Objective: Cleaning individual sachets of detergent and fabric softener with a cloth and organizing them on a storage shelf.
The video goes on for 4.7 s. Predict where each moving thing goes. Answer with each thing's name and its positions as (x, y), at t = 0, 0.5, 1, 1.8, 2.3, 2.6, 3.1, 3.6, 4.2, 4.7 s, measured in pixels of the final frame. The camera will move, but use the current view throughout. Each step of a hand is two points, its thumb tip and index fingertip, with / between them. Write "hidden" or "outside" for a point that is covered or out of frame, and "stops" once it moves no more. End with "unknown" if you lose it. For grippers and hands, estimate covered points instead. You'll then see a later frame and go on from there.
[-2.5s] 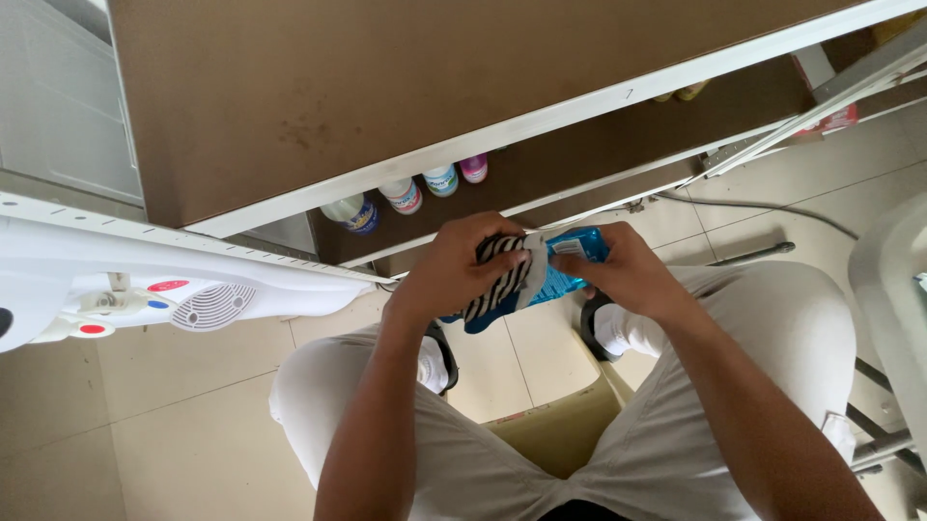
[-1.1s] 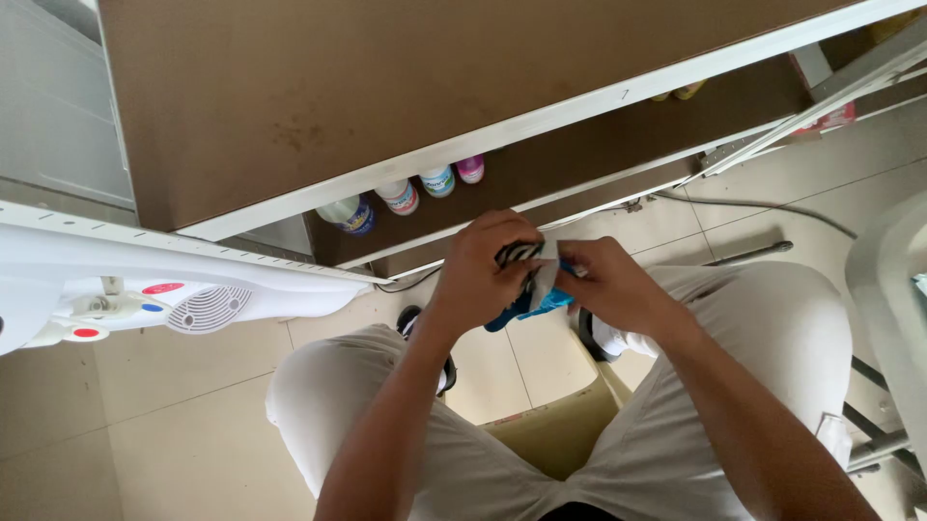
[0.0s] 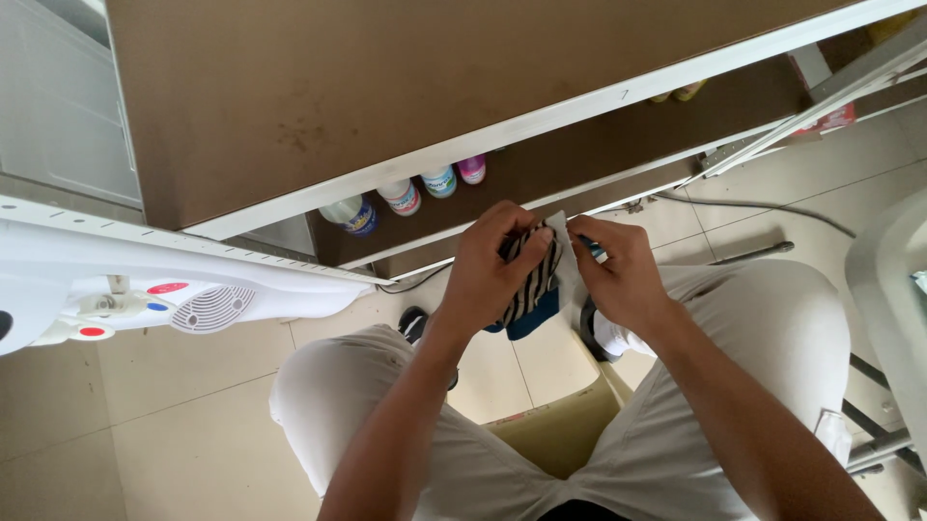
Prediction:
striped blue and grey cloth: (533, 278) (537, 279) (524, 294) (521, 264) (533, 266) (528, 265) (530, 262) (525, 270) stops
blue Downy sachet: (587, 249) (590, 247) (604, 226) (573, 265) (577, 271) (570, 268) (569, 256) (576, 245) (579, 254) (578, 258)
left hand: (547, 234)/(541, 238) (546, 235)/(540, 239) (542, 254)/(540, 249) (524, 220)/(527, 219) (547, 240)/(537, 223) (541, 245)/(535, 231) (540, 240)/(546, 222) (532, 240)/(536, 228) (541, 228)/(536, 221) (536, 227)/(535, 224)
right hand: (575, 237)/(559, 246) (573, 228)/(566, 247) (635, 181)/(615, 201) (569, 241)/(569, 223) (558, 250)/(556, 244) (566, 250)/(547, 241) (571, 237)/(561, 238) (592, 217)/(590, 221) (594, 217)/(590, 213) (583, 228)/(569, 215)

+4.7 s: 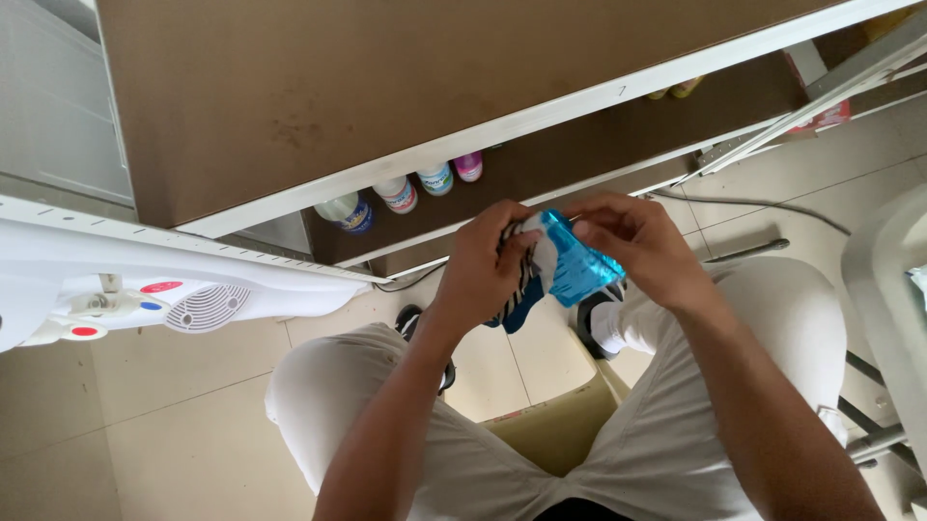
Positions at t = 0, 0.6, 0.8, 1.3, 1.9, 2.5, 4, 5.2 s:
striped blue and grey cloth: (523, 272) (523, 269) (550, 278) (503, 264) (526, 249) (532, 263) (522, 304) (545, 227)
blue Downy sachet: (575, 258) (565, 201) (590, 190) (590, 235) (574, 253) (582, 248) (603, 191) (597, 187)
left hand: (532, 227)/(532, 224) (520, 212)/(524, 217) (550, 228)/(548, 223) (450, 194)/(482, 203) (538, 211)/(536, 200) (545, 213)/(541, 216) (562, 253)/(546, 251) (574, 250)/(590, 200)
right hand: (580, 227)/(566, 214) (618, 191)/(603, 186) (625, 190)/(611, 196) (585, 213)/(599, 217) (552, 227)/(558, 227) (548, 218)/(553, 217) (632, 205)/(613, 157) (655, 177)/(566, 180)

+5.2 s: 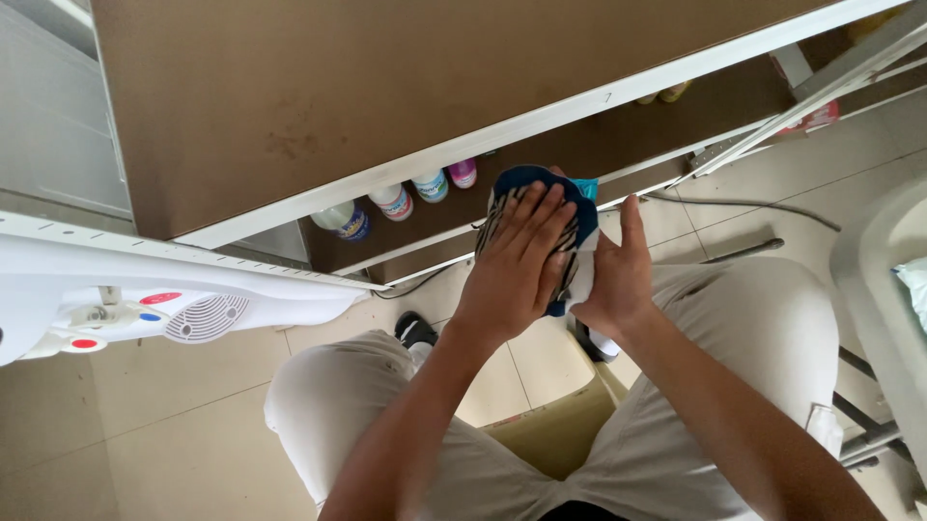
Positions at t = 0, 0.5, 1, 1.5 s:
striped blue and grey cloth: (536, 234) (542, 240) (564, 301) (473, 261)
blue Downy sachet: (584, 195) (585, 193) (594, 220) (636, 235)
left hand: (565, 257)/(579, 208) (578, 269)/(603, 235) (557, 304)/(573, 302) (437, 230)/(467, 244)
right hand: (640, 184)/(554, 189) (647, 196)/(561, 175) (646, 200)/(586, 172) (741, 237)/(574, 143)

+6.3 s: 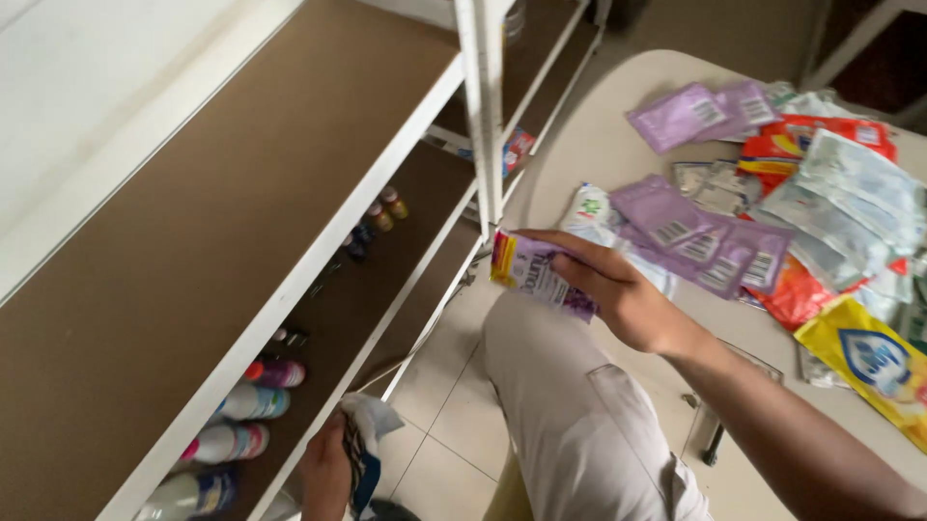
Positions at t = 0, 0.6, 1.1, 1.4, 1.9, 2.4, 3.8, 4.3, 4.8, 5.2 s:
striped blue and grey cloth: (364, 446) (290, 445) (293, 437) (310, 419) (301, 417) (304, 415) (302, 414) (314, 413) (308, 416) (306, 417)
purple Downy sachet: (543, 275) (326, 389) (317, 403) (350, 364) (348, 383) (354, 385) (350, 392) (332, 382) (335, 387) (328, 377)
left hand: (335, 423)/(347, 419) (246, 438)/(285, 431) (256, 434)/(266, 419) (350, 411)/(333, 386) (330, 414)/(316, 383) (327, 414)/(314, 382) (335, 412)/(340, 380) (347, 415)/(358, 381) (346, 418)/(352, 384) (339, 418)/(350, 383)
right hand: (563, 267)/(529, 243) (348, 377)/(320, 371) (334, 400)/(296, 393) (390, 381)/(377, 386) (361, 392)/(339, 388) (366, 395)/(339, 392) (360, 344)/(301, 386) (366, 334)/(309, 379) (356, 337)/(293, 388) (362, 331)/(300, 376)

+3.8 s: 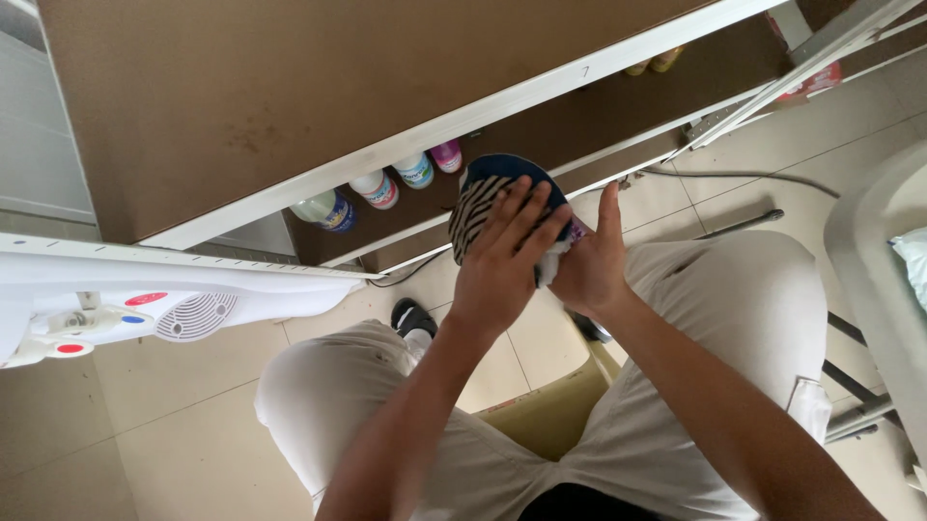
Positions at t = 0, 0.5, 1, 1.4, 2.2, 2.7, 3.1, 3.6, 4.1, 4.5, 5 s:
striped blue and grey cloth: (507, 214) (521, 222) (515, 221) (512, 221) (517, 224) (512, 224) (505, 215) (503, 208) (475, 211) (507, 199) (494, 207)
purple Downy sachet: (574, 227) (562, 205) (576, 213) (566, 197) (577, 184) (582, 188) (567, 204) (559, 235) (571, 196) (559, 222) (549, 231)
left hand: (539, 235)/(571, 208) (552, 248)/(592, 223) (550, 250)/(584, 222) (544, 245)/(582, 219) (547, 248)/(584, 233) (542, 249)/(575, 236) (526, 230)/(558, 204) (525, 219)/(546, 183) (400, 198)/(437, 179) (503, 206)/(493, 168) (501, 202)/(494, 197)
right hand: (627, 186)/(524, 184) (645, 180)/(537, 184) (643, 177)/(530, 183) (650, 174)/(532, 174) (679, 162)/(554, 151) (649, 164)/(567, 157) (604, 203)/(557, 181) (584, 239)/(544, 206) (630, 210)/(575, 172) (600, 224)/(542, 190) (594, 236)/(531, 209)

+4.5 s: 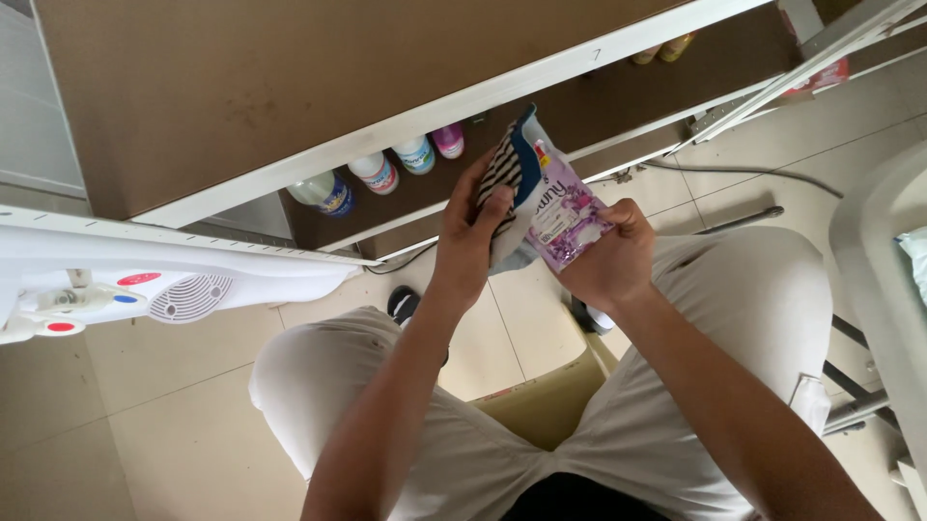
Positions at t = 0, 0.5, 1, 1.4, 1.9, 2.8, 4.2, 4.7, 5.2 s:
striped blue and grey cloth: (510, 185) (497, 193) (542, 205) (547, 213) (551, 222) (533, 209) (572, 255) (534, 198) (527, 190)
purple Downy sachet: (562, 210) (551, 219) (550, 198) (549, 181) (548, 159) hidden (553, 172) (563, 199) (577, 231)
left hand: (506, 192)/(497, 153) (504, 188)/(497, 183) (568, 247)/(554, 216) (580, 248)/(561, 217) (577, 248)/(562, 185) (568, 240)/(561, 179) (583, 277)/(599, 223) (561, 213)/(546, 150) (565, 210)/(535, 150)
right hand: (604, 212)/(546, 177) (596, 225)/(534, 196) (599, 208)/(573, 191) (616, 183)/(548, 174) (633, 177)/(560, 174) (620, 187)/(544, 179) (594, 201)/(606, 164) (640, 198)/(541, 188) (634, 191)/(532, 185)

